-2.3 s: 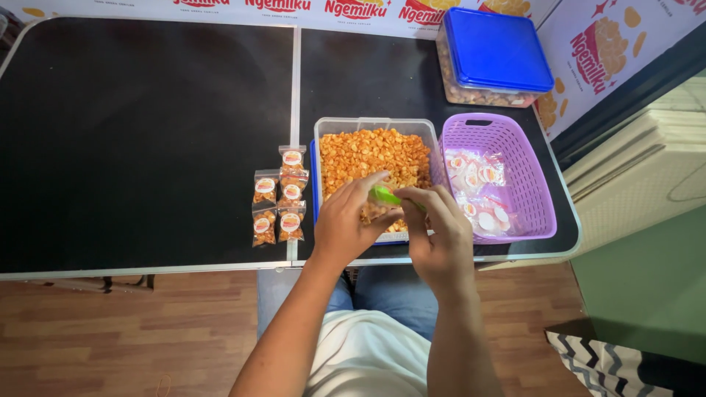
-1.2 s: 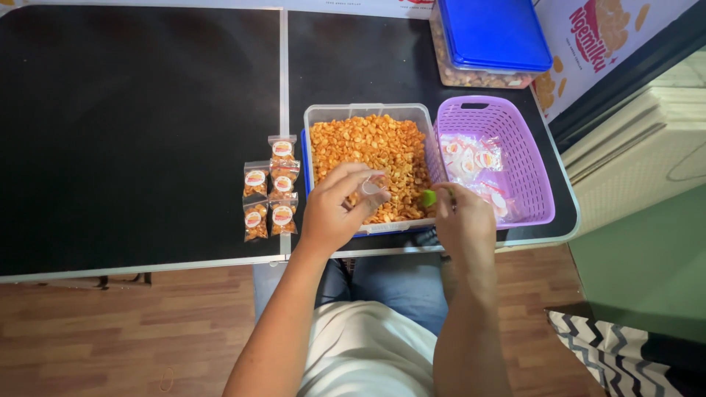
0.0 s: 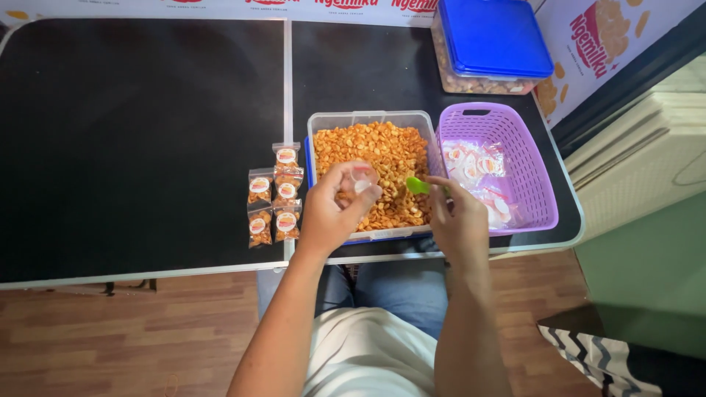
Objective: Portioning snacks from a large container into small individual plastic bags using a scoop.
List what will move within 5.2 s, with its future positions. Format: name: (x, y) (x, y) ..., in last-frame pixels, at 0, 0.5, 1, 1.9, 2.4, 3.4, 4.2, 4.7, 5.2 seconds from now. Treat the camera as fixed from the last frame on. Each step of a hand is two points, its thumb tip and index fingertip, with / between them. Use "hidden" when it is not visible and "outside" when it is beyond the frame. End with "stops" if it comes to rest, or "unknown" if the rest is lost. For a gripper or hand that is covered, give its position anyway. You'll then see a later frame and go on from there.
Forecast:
green plastic scoop: (422, 186) (422, 188) (438, 181) (407, 194) (402, 193) (431, 212) (409, 186) (426, 196) (417, 189)
small clear plastic bag with label: (357, 184) (363, 197) (371, 204) (371, 202) (372, 202) (367, 197) (365, 189) stops
left hand: (377, 187)/(366, 169) (391, 195)/(381, 178) (392, 211)/(384, 192) (395, 210)/(384, 182) (396, 210)/(385, 180) (388, 199)/(378, 173) (382, 192)/(371, 164) (388, 193)/(371, 157) (387, 194)/(374, 173)
right hand: (434, 191)/(428, 180) (440, 186)/(427, 179) (467, 180)/(451, 172) (430, 192)/(413, 186) (425, 196)/(410, 187) (443, 204)/(434, 206) (424, 192)/(411, 179) (441, 199)/(430, 190) (435, 192)/(422, 180)

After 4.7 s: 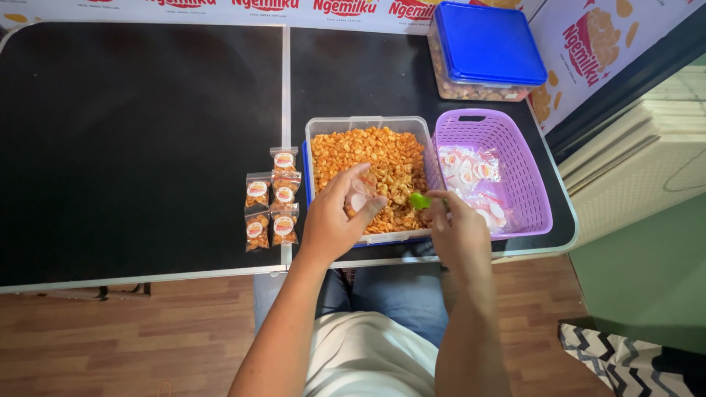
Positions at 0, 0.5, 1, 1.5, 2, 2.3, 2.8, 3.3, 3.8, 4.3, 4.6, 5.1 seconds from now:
green plastic scoop: (424, 202) (415, 194) (421, 209) (414, 209) (426, 189) (416, 190) (408, 191) (416, 186) (426, 213) (417, 201) (422, 192) (410, 187)
left hand: (386, 198)/(369, 162) (385, 200)/(372, 178) (388, 204)/(376, 175) (391, 206)/(382, 178) (389, 210)/(382, 182) stops
right hand: (438, 204)/(427, 196) (432, 197)/(419, 186) (431, 207)/(420, 202) (434, 206)/(417, 202) (455, 193)/(440, 181) (444, 193)/(428, 181) (431, 201)/(418, 187) (441, 199)/(428, 183) (437, 210)/(427, 206) (436, 202)/(422, 191) (445, 196)/(431, 184) (437, 200)/(423, 184)

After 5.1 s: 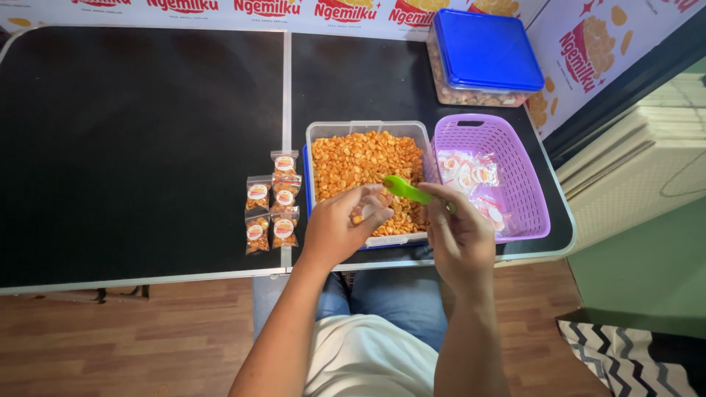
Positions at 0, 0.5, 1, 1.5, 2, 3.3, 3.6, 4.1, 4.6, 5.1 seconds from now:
green plastic scoop: (409, 191) (405, 192) (430, 207) (413, 209) (412, 188) (412, 206) (411, 209) (426, 189) (410, 190) (404, 191)
right hand: (436, 203)/(423, 187) (428, 206)/(416, 190) (443, 206)/(437, 199) (432, 208)/(418, 200) (429, 204)/(421, 188) (434, 206)/(419, 198) (432, 206)/(417, 200) (452, 197)/(438, 184) (435, 200)/(422, 184) (427, 206)/(414, 188)

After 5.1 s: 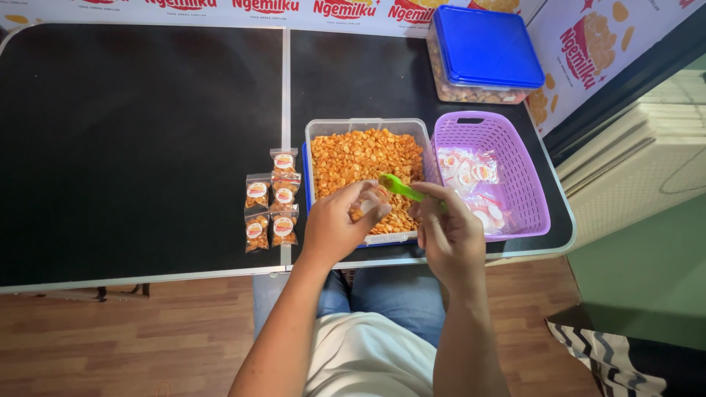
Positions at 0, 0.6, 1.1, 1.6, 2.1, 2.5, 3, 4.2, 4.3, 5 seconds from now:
green plastic scoop: (404, 189) (416, 182) (429, 214) (414, 205) (419, 187) (421, 188) (412, 197) (400, 187) (399, 187) (428, 201)
right hand: (427, 203)/(414, 186) (443, 198)/(429, 183) (440, 210)/(433, 208) (430, 203)/(416, 198) (436, 198)/(426, 185) (434, 191)/(428, 185) (428, 195)/(415, 191) (424, 197)/(409, 185) (422, 197)/(408, 185) (443, 197)/(437, 193)

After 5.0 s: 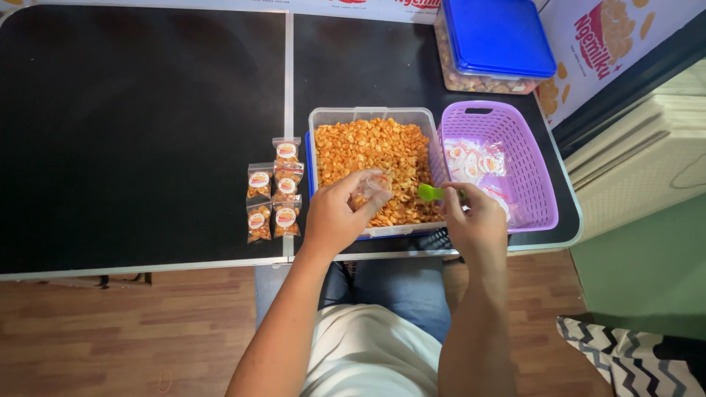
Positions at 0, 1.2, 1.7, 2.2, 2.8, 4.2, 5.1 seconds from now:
green plastic scoop: (434, 193) (435, 180) (411, 180) (404, 178) (437, 164) (428, 181) (408, 180)
right hand: (449, 189)/(443, 185) (460, 180)/(443, 173) (436, 186)/(420, 176) (429, 191)/(416, 178) (450, 163)/(443, 159) (445, 175)/(431, 174) (431, 174)/(416, 172)

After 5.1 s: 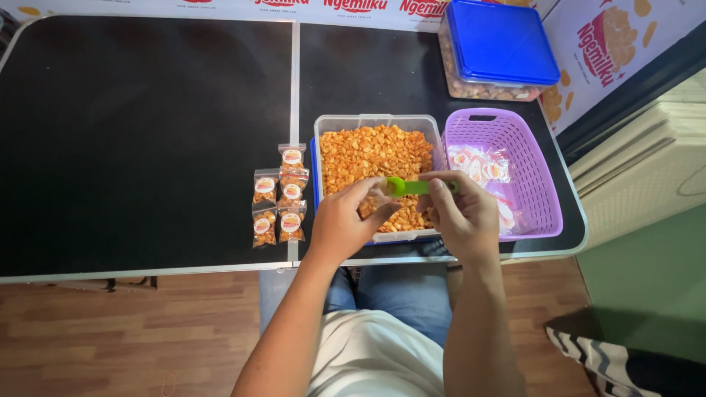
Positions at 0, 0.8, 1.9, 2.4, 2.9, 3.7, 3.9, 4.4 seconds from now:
green plastic scoop: (413, 186) (413, 184) (399, 181) (393, 225) (397, 152) (445, 166) (448, 180) (428, 184)
small clear plastic bag with label: (374, 201) (375, 200) (372, 198) (358, 184) (356, 182) (366, 182) (367, 186) (372, 191)
left hand: (398, 205)/(386, 177) (395, 204)/(386, 181) (398, 205)/(386, 182) (375, 181)/(370, 167) (374, 180)/(367, 164) (385, 184)/(378, 163) (389, 190)/(377, 166) (395, 196)/(384, 173)
right hand: (435, 182)/(420, 179) (437, 180)/(422, 175) (422, 199)/(412, 188) (403, 224)/(398, 218) (402, 157)/(397, 155) (447, 168)/(445, 161) (456, 172)/(457, 174) (440, 175)/(433, 185)

